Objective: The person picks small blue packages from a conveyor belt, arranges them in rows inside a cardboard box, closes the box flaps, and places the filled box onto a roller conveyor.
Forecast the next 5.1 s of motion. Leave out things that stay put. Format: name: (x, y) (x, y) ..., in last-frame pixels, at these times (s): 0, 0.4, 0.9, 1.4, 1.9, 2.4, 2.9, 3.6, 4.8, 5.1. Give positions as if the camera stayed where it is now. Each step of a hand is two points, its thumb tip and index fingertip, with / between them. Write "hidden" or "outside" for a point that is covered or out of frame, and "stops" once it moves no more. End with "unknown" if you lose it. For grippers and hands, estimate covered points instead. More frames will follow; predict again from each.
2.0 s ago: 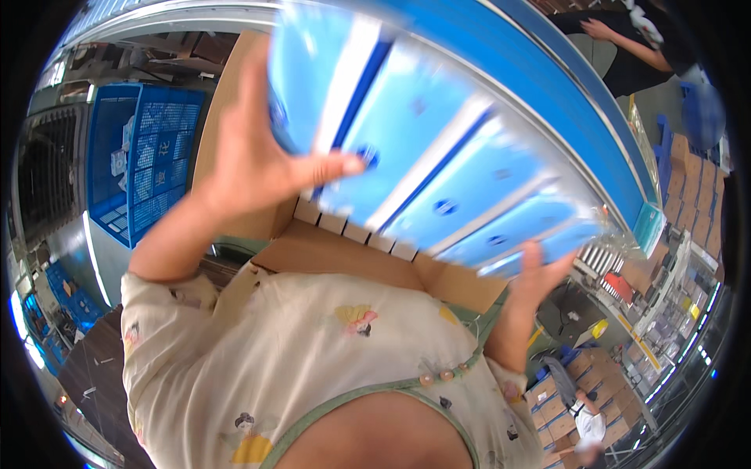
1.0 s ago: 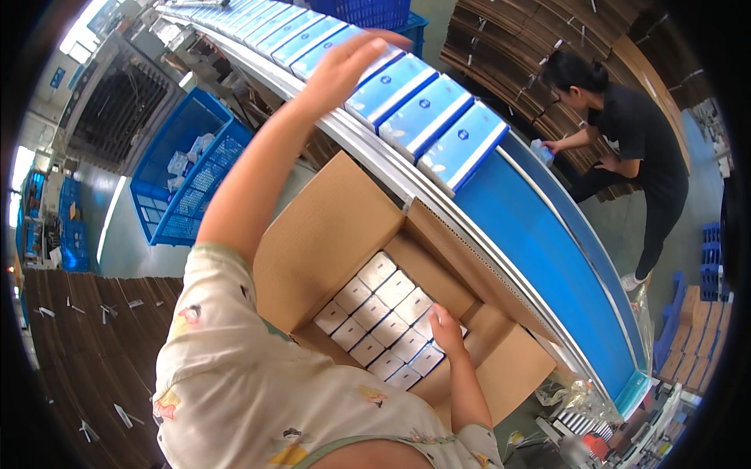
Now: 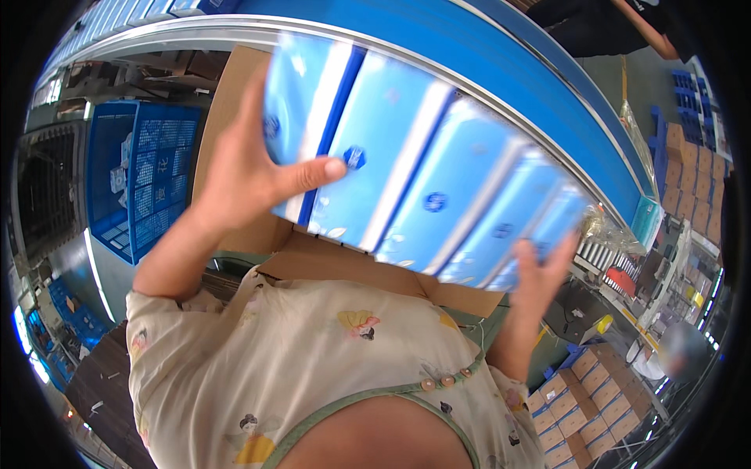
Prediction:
row of five blue tissue packs: (428, 182) (402, 142) (399, 130) stops
row of four blue tissue packs: outside outside outside outside outside (412, 2) (375, 216) (340, 237) (338, 249) (338, 249)
single blue tissue pack: outside outside outside (611, 140) (474, 24) (522, 45) (483, 269) (425, 265) hidden hidden
row of five blue tissue packs: hidden hidden hidden hidden hidden hidden outside outside (409, 213) (379, 215)
left hand: (347, 161)/(292, 64) (350, 143)/(349, 106) (368, 149)/(370, 126) outside outside outside (313, 220)/(280, 140) outside (350, 196)/(313, 121) (382, 165)/(365, 172)
right hand: (517, 228)/(555, 201) (432, 171)/(457, 149) (415, 172)/(425, 147) (589, 146)/(625, 150) (458, 40)/(519, 24) (505, 58)/(533, 34) (466, 271)/(506, 224) (401, 237)/(407, 231) (460, 241)/(489, 206) (410, 173)/(413, 179)

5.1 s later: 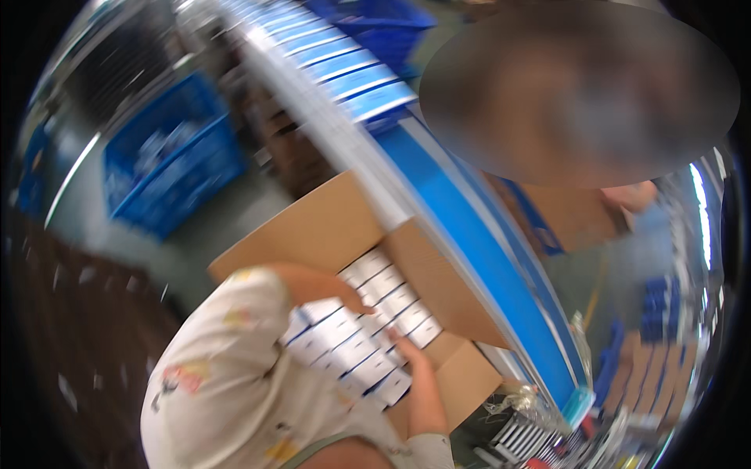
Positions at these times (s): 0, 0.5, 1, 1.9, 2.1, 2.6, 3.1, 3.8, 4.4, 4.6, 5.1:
row of five blue tissue packs: (343, 68) (328, 72) (382, 135) (411, 345) (375, 332) (376, 320) (373, 311) (385, 323) stops
row of five blue tissue packs: (268, 18) (268, 18) (268, 18) (268, 18) (279, 26) (306, 49) (335, 75) (439, 185) (421, 329) (408, 303) (416, 297)
left hand: (373, 314)/(354, 313) (339, 101)/(330, 83) (354, 78)/(342, 62) (376, 317)/(379, 239) (368, 287)/(354, 268) (378, 289)/(365, 282) (338, 92)/(330, 74) (417, 153)/(395, 113) (382, 304)/(375, 226) (381, 271)/(388, 224) (395, 274)/(411, 243)
right hand: (391, 329)/(387, 335) (381, 339)/(385, 336) (470, 235)/(488, 226) (437, 381)/(467, 372) (414, 348)/(413, 358) (404, 317)/(397, 319) (427, 324)/(429, 322) (479, 223)/(487, 232) (448, 376)/(493, 368) (435, 338)/(459, 339) (426, 303)/(442, 298)

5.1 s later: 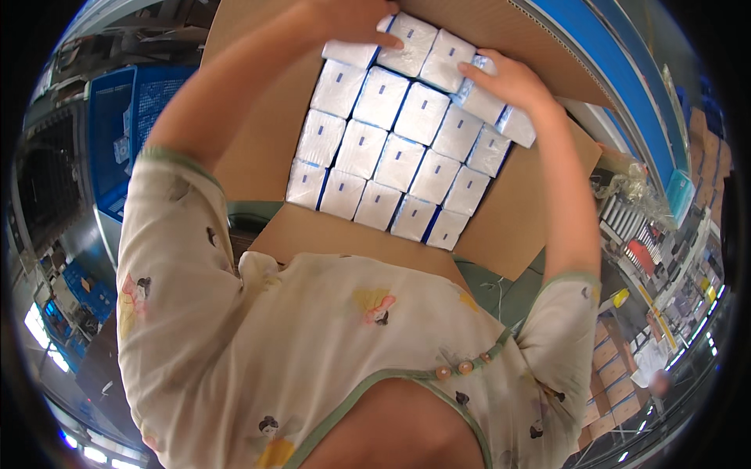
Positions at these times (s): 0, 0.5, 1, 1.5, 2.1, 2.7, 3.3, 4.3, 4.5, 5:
brown cardboard box with blue print: (401, 147) (409, 126) (398, 129) (376, 110) (410, 116) (427, 166) (372, 132) (544, 260) (567, 255) (615, 200)
left hand: (394, 44)/outside (433, 9)/outside (383, 165)/(389, 108) (235, 73)/(204, 47) (312, 138)/(286, 113) (404, 148)/(384, 123) (323, 54)/(310, 53) (601, 230)/(582, 215) (620, 221)/(605, 212) (654, 184)/(641, 175)
right hand: (462, 66)/(481, 54) (459, 251)/(464, 231) (544, 225)/(555, 225) (406, 203)/(427, 181) (387, 163)/(429, 153) (462, 219)/(472, 187) (464, 189)/(460, 180) (558, 324)/(555, 309) (579, 309)/(577, 296) (640, 235)/(632, 225)

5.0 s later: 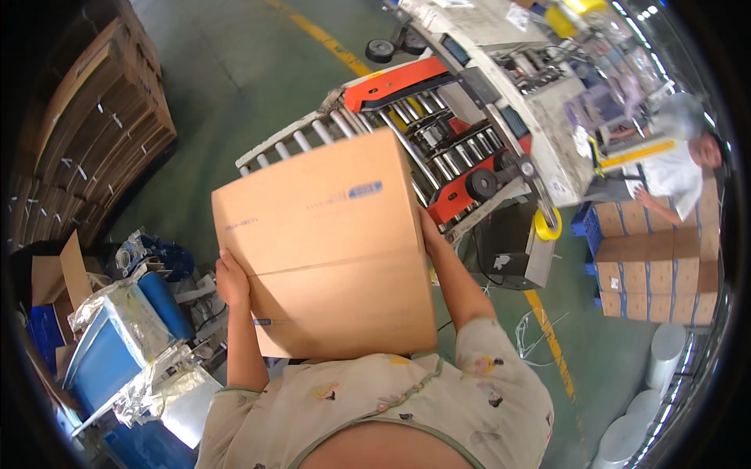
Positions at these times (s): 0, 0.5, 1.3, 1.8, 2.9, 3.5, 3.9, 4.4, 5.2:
brown cardboard box with blue print: (326, 252) (338, 187) (394, 135) (404, 126) hidden hidden hidden hidden hidden
left hand: (225, 251)/(228, 261) (266, 237)/(247, 228) (326, 146)/(302, 138) (282, 342)/(290, 346) outside unknown
right hand: (416, 205)/(399, 212) (367, 176)/(369, 139) (368, 136)/(378, 110) (385, 122)/(383, 100) outside unknown

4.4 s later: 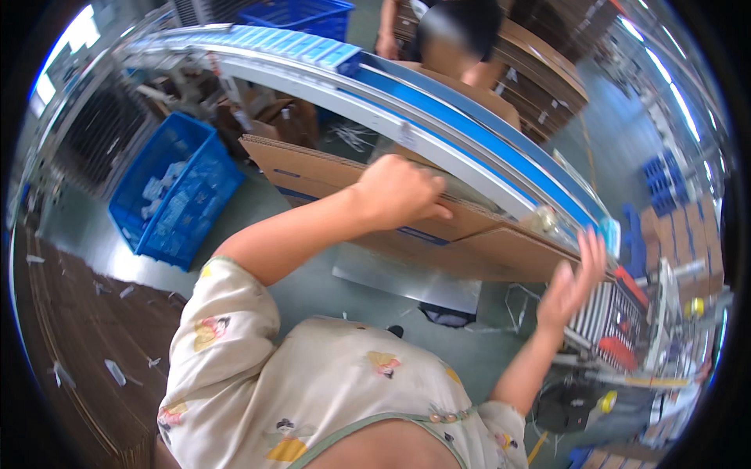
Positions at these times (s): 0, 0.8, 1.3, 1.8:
brown cardboard box with blue print: (422, 217) (436, 205) (432, 232) (433, 224)
left hand: (446, 208)/(419, 186) (357, 105)/(358, 100) (445, 248)/(464, 228) (375, 174)/(367, 156)
right hand: (559, 265)/(568, 241) (504, 296)/(529, 302) (452, 292)/(442, 298) (465, 203)/(473, 211)

